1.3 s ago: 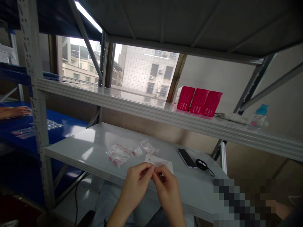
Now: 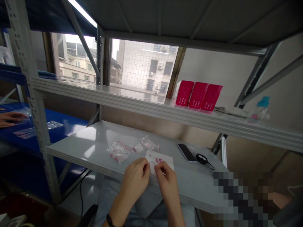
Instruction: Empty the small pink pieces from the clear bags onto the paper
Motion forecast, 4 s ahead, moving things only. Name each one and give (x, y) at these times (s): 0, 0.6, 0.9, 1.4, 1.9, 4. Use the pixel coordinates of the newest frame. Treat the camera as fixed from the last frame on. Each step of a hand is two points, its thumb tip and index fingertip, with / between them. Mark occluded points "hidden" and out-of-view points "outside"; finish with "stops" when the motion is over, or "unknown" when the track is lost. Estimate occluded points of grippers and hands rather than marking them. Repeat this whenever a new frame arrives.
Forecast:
small clear zip bag: (152, 168) (150, 170) (151, 174) (152, 181) (140, 191) (139, 193)
left hand: (147, 165)/(149, 172) (147, 168)/(148, 176) (148, 171)/(149, 179) (152, 193)/(157, 190) (142, 179)/(143, 176) (143, 183)/(146, 185)
right hand: (156, 166)/(159, 173) (151, 174)/(147, 179) (152, 179)/(146, 183) (155, 185)/(153, 177) (145, 194)/(140, 190) (140, 198)/(137, 192)

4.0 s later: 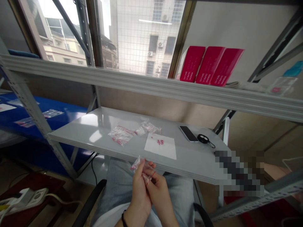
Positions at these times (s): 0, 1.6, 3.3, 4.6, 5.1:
small clear zip bag: (142, 170) (143, 166) hidden (158, 138) (147, 127)
bunch of small pink pieces: hidden hidden (160, 171) (167, 136) hidden
left hand: (145, 162)/(148, 163) (141, 158)/(144, 157) unknown
right hand: (142, 174)/(140, 169) (164, 171)/(161, 169) (160, 161)/(157, 157) (170, 130)/(167, 130) (173, 130)/(169, 132)

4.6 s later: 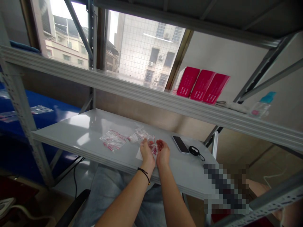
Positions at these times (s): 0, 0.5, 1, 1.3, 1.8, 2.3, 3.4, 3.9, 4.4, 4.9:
small clear zip bag: (151, 146) (141, 135) (145, 136) stops
small clear zip bag: (133, 137) (133, 137) (133, 137) (133, 137) hidden hidden (138, 139) (150, 146) (156, 166) (141, 171)
left hand: (146, 138)/(149, 142) (142, 130)/(144, 131) (135, 122)/(132, 120) (132, 126)/(131, 125) (140, 135)/(139, 132) (148, 132)/(147, 129) (138, 141)/(138, 139) (146, 150)/(150, 150) (150, 174)/(158, 169) (144, 179)/(146, 178)
right hand: (164, 139)/(161, 139) (166, 139)/(162, 141) (165, 142)/(162, 142) (162, 141)/(159, 142) (163, 142)/(160, 142) (163, 142)/(160, 144) (167, 144)/(164, 147) (154, 142)/(154, 144) (159, 171)/(156, 178) (140, 180)/(140, 189)

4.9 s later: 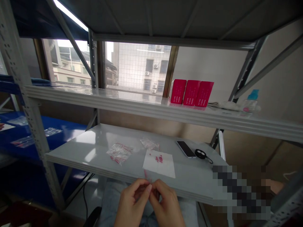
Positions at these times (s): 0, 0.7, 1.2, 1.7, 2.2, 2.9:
small clear zip bag: (148, 180) (151, 192) (151, 197) (150, 189) (144, 185) (141, 193)
left hand: (152, 187)/(154, 186) (146, 188)/(147, 198) (146, 194)/(147, 204) (148, 185)/(146, 200) (150, 185)/(151, 179) (135, 181)/(141, 181)
right hand: (148, 189)/(149, 198) (154, 187)/(158, 197) (156, 205)/(147, 210) (155, 202)/(148, 194) (148, 194)/(147, 185) (141, 200)/(140, 193)

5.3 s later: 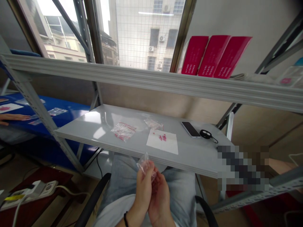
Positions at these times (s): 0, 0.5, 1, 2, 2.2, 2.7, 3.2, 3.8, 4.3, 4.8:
small clear zip bag: (146, 166) (137, 154) (141, 132) (142, 122) stops
small clear zip bag: hidden hidden hidden hidden hidden (128, 129) (129, 128) (140, 138) (155, 147) (156, 161)
bunch of small pink pieces: hidden (161, 182) (173, 132) (170, 131) (171, 131) hidden hidden hidden hidden hidden
left hand: (154, 165)/(151, 164) (142, 150)/(142, 149) (142, 128)/(143, 127) (143, 116)/(141, 115) (142, 117)/(140, 115) (129, 133)/(126, 131) (124, 130)/(126, 125) (139, 137)/(139, 141) (148, 141)/(153, 138) (156, 166)/(157, 165)
right hand: (156, 172)/(153, 170) (163, 165)/(163, 164) (176, 123)/(174, 122) (173, 124)/(170, 124) (174, 124)/(170, 125) (173, 126)/(171, 125) (166, 134)/(165, 135) (147, 144)/(142, 138) (160, 151)/(158, 158) (152, 164)/(153, 170)

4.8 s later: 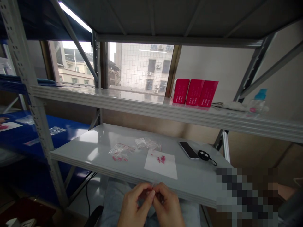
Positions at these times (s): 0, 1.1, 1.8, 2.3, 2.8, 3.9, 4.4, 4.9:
small clear zip bag: (154, 187) (154, 186) (151, 201) (151, 199) (152, 202) (153, 198) (151, 197) (153, 191)
left hand: (154, 192)/(155, 192) (153, 191)/(156, 195) (150, 191)/(149, 206) (149, 190)/(148, 205) (150, 194)/(150, 206) (149, 200)/(150, 208) (146, 191)/(147, 202) (145, 189)/(149, 203)
right hand: (151, 191)/(151, 199) (149, 196)/(150, 204) (150, 198)/(152, 207) (151, 193)/(156, 206) (152, 195)/(152, 207) (157, 203)/(153, 214) (153, 206)/(148, 212) (159, 196)/(156, 185)

